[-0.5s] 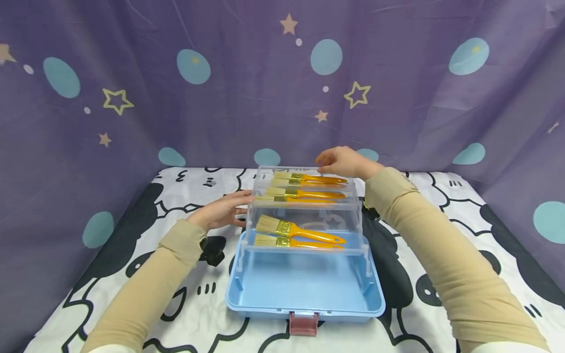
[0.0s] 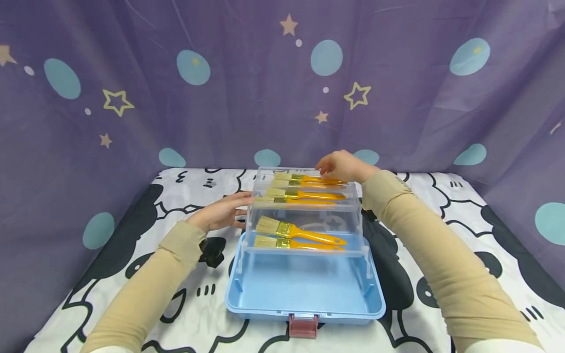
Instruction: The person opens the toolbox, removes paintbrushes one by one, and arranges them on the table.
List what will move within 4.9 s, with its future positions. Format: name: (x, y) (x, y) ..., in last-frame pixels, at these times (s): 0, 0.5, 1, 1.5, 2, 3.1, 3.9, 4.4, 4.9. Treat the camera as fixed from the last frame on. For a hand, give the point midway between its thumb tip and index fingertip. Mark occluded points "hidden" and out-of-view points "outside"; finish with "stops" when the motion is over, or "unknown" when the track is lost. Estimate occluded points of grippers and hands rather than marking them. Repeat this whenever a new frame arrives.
orange-handled paintbrush: (310, 178) (309, 178) (309, 178) (310, 178) (310, 177) (311, 167) (325, 158) (344, 154) (358, 158)
right hand: (313, 174) (314, 178) (313, 178) (313, 178) (313, 178) (318, 169) (333, 162) (348, 162) (359, 167)

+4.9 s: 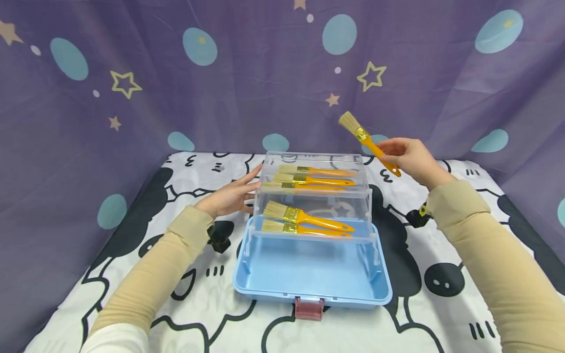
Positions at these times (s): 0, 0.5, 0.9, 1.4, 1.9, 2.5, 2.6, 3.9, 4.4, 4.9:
orange-handled paintbrush: (370, 144) (382, 155) (388, 167) (397, 189) (395, 201) (391, 208) stops
right hand: (371, 153) (379, 162) (385, 172) (390, 192) (389, 204) (385, 210) (385, 211) (388, 215) (389, 210) (389, 201)

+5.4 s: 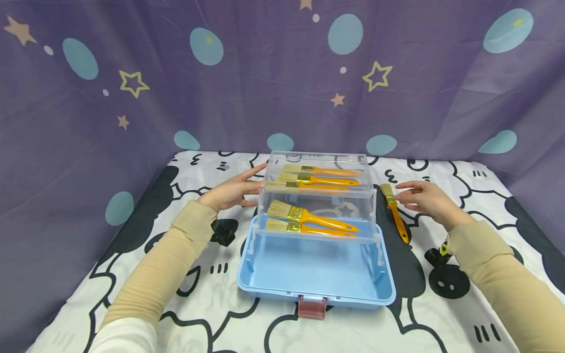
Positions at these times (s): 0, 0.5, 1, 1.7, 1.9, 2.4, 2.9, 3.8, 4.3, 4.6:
right hand: (388, 191) (386, 179) (383, 167) (379, 144) (375, 137) (353, 133) (334, 147) (321, 163) stops

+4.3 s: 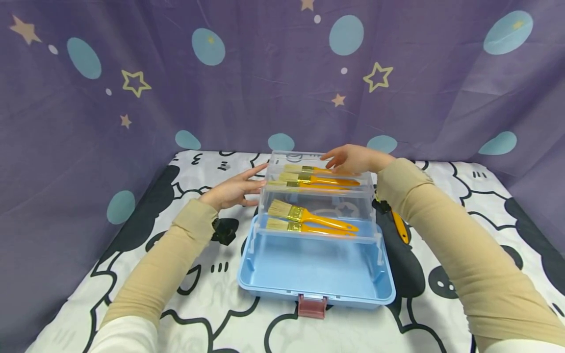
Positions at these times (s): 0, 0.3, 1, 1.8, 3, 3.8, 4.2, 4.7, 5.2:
orange-handled paintbrush: (320, 170) (320, 170) (322, 170) (324, 169) (325, 166) (326, 161) (327, 159) (331, 153) (335, 148)
right hand: (321, 166) (321, 166) (320, 167) (321, 169) (320, 165) (321, 160) (323, 159) (326, 153) (331, 147)

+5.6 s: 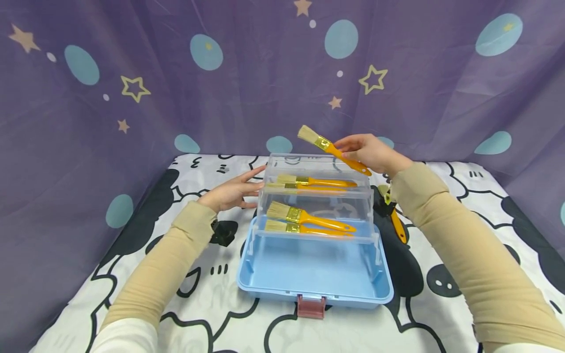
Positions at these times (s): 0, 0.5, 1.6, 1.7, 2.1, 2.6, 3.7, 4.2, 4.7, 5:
orange-handled paintbrush: (334, 150) (338, 151) (350, 156) (351, 156) (365, 153) (380, 155) hidden hidden hidden (415, 205)
right hand: (332, 151) (335, 151) (346, 156) (346, 156) (360, 154) (374, 156) unknown

